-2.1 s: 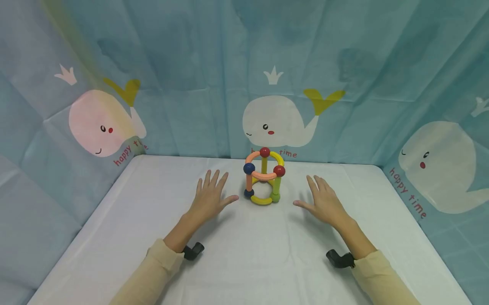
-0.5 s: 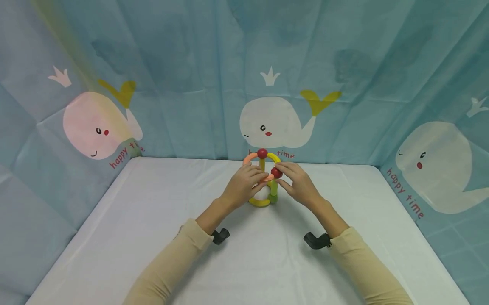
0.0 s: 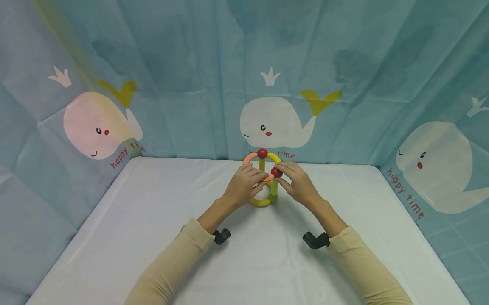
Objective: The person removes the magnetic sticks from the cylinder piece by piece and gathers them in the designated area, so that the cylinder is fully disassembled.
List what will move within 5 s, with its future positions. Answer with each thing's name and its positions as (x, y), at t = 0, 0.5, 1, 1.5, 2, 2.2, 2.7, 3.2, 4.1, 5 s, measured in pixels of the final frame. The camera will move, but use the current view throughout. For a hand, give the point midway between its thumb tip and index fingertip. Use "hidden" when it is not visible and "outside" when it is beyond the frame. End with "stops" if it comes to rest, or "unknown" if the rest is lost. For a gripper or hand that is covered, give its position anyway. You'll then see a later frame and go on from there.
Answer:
magnetic stick cylinder frame: (262, 179) (262, 179) (262, 179) (262, 179) (262, 179) (262, 179) (262, 179) (266, 186) (267, 193) (267, 193)
curved orange magnetic stick: (267, 179) (266, 181) (267, 183) (271, 192) (279, 207) stops
straight orange magnetic stick: (247, 184) (247, 184) (247, 184) (247, 184) (247, 184) (247, 184) (248, 184) (258, 199) (269, 212) (270, 211)
left hand: (263, 180) (262, 183) (262, 185) (254, 176) (235, 173) (242, 181) (244, 182) (254, 199) (268, 213) (267, 211)
right hand: (271, 174) (271, 174) (271, 174) (274, 173) (277, 179) (271, 185) (270, 186) (275, 184) stops

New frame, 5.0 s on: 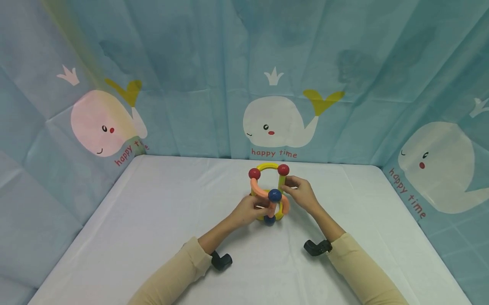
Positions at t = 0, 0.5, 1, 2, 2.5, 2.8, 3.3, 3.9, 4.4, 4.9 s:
curved orange magnetic stick: (287, 204) (287, 204) (287, 204) (283, 201) (286, 204) (292, 205) (298, 195) (309, 174) (312, 174) (312, 177)
left hand: (269, 209) (236, 189) (255, 183) (274, 198) stops
right hand: (277, 183) (289, 187) (285, 195) (280, 200) (280, 203) (285, 203) (293, 192) (306, 175) stops

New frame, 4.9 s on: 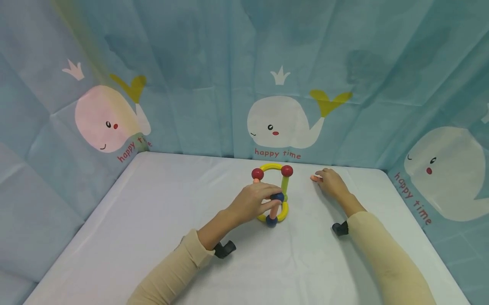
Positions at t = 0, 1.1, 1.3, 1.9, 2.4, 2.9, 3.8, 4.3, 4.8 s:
curved orange magnetic stick: (256, 181) (256, 181) (256, 181) (256, 181) (263, 192) (263, 192) (257, 188) stops
left hand: (278, 199) (276, 199) (268, 195) (252, 191) (256, 190) (255, 188) (252, 190) (250, 193) (255, 216)
right hand: (312, 178) (290, 190) (284, 193) (271, 198) stops

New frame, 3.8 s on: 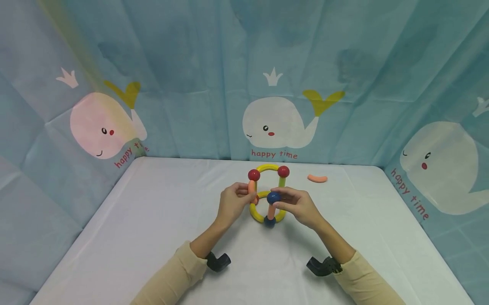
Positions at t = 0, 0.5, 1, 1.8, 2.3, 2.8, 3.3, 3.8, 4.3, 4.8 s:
blue magnetic ball: (274, 198) (274, 198) (274, 198) (274, 198) (273, 197) (273, 198) (278, 194) (299, 173) (302, 169) (291, 169)
left hand: (249, 191) (247, 194) (252, 217) (271, 210) stops
right hand: (268, 199) (269, 199) (269, 200) (269, 198) (268, 198) (269, 198) (274, 193) (295, 173) (297, 168) (284, 170)

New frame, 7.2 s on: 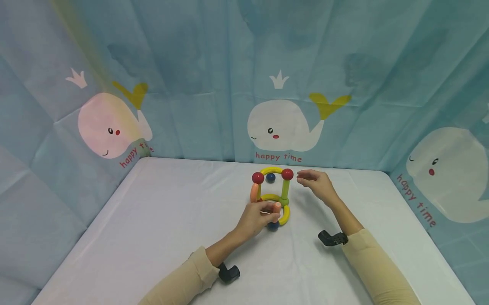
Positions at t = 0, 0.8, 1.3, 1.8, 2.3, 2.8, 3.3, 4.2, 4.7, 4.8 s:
straight orange magnetic stick: (276, 212) (276, 212) (276, 212) (276, 213) (276, 213) (277, 212) (276, 211) (284, 210) (303, 194) (305, 194)
left hand: (275, 213) (275, 215) (272, 220) (271, 226) stops
right hand: (293, 176) (286, 198) (276, 206) (272, 210) (271, 212) (272, 210) (272, 208) (277, 207) (295, 196) (298, 197)

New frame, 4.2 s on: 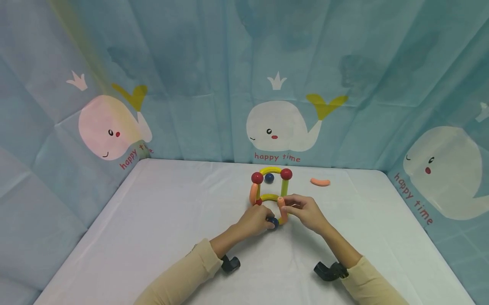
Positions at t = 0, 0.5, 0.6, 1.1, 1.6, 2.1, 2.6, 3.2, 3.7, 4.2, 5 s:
straight orange magnetic stick: (283, 209) (301, 194) (303, 193) (315, 190) (319, 190) (319, 190) (319, 190) (325, 191) stops
left hand: (270, 225) (270, 225) (270, 225) (270, 225) (270, 225) (270, 226) (270, 226) (271, 224) (271, 210) (247, 185) (251, 195)
right hand: (276, 206) (294, 196) (297, 196) (311, 189) (314, 190) (316, 193) (314, 190) (313, 189) (313, 174) (294, 164) (251, 181)

